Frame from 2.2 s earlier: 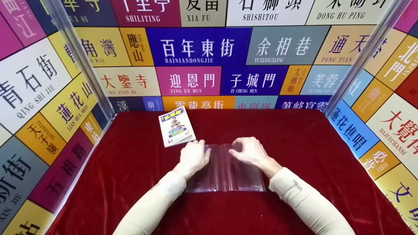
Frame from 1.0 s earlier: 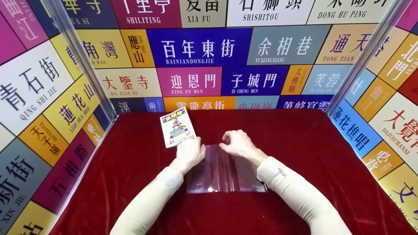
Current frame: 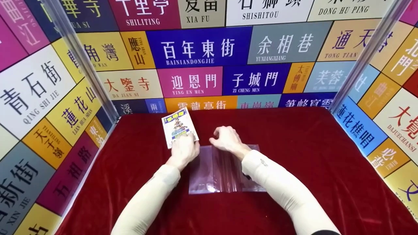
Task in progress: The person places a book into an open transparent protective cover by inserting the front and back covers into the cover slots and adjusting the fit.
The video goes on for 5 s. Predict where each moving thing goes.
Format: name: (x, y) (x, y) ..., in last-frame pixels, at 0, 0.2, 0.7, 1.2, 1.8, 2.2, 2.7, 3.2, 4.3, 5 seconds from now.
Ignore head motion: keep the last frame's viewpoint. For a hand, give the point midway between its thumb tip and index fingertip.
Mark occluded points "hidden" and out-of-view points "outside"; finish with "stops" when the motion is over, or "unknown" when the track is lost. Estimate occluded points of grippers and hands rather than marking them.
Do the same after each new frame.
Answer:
left hand: (199, 137) (198, 137) (194, 131) (188, 128) (183, 131) (181, 134) (178, 129) (176, 133) (178, 127) (178, 129)
right hand: (217, 134) (216, 132) (209, 126) (205, 124) (200, 130) (199, 132) (197, 133) (198, 134) (200, 129) (198, 127)

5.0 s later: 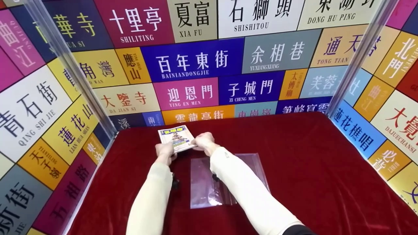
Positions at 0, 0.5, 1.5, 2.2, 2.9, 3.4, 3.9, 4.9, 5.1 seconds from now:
small paperback book with illustrated cover: (177, 139) (177, 139) (182, 139) (189, 138) (193, 139) (197, 140) (201, 141) (210, 144) (211, 144)
left hand: (176, 141) (176, 143) (181, 143) (186, 142) (189, 143) (193, 141) (196, 142) (202, 145) (203, 145)
right hand: (197, 138) (196, 138) (198, 137) (202, 136) (206, 137) (212, 137) (215, 139) (224, 144) (226, 144)

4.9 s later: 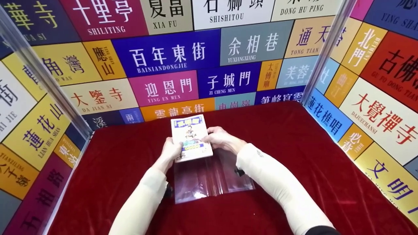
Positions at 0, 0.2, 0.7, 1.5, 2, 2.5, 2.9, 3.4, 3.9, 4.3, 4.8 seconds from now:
small paperback book with illustrated cover: (191, 138) (193, 138) (198, 139) (208, 142) (214, 144) (220, 149) (221, 153) (223, 158) (225, 164) (228, 168) (229, 170)
left hand: (184, 139) (185, 139) (190, 140) (200, 142) (206, 145) (209, 150) (209, 154) (212, 161) (214, 166) stops
right hand: (206, 136) (207, 137) (212, 137) (223, 141) (229, 144) (234, 147) (236, 150) (238, 156) (241, 160) (242, 159) (246, 163)

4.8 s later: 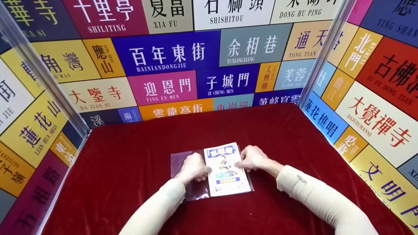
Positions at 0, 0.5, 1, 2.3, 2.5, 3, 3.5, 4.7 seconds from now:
left hand: (212, 169) (212, 169) (212, 164) (237, 176) (236, 177) (236, 174) (234, 171) (228, 170)
right hand: (244, 163) (243, 162) (244, 162) (244, 160) (241, 160) (238, 159) (232, 152) (224, 145)

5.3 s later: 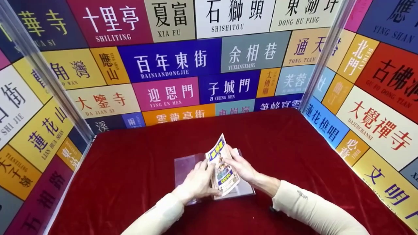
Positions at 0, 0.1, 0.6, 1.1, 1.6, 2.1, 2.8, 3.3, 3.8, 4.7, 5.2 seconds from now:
left hand: (223, 174) (219, 172) (203, 166) (199, 166) (195, 170) (195, 170) (195, 169) (195, 168) (197, 171) stops
right hand: (229, 149) (229, 149) (228, 148) (227, 149) (228, 150) (221, 151) (208, 162) (206, 166) (208, 169) (207, 174) (206, 175)

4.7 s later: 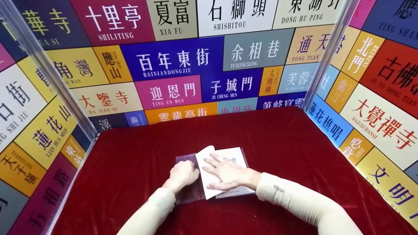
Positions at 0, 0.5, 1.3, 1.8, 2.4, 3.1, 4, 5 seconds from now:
right hand: (209, 173) (208, 174) (206, 174) (205, 176) (206, 178) (205, 180) (206, 181) (205, 171)

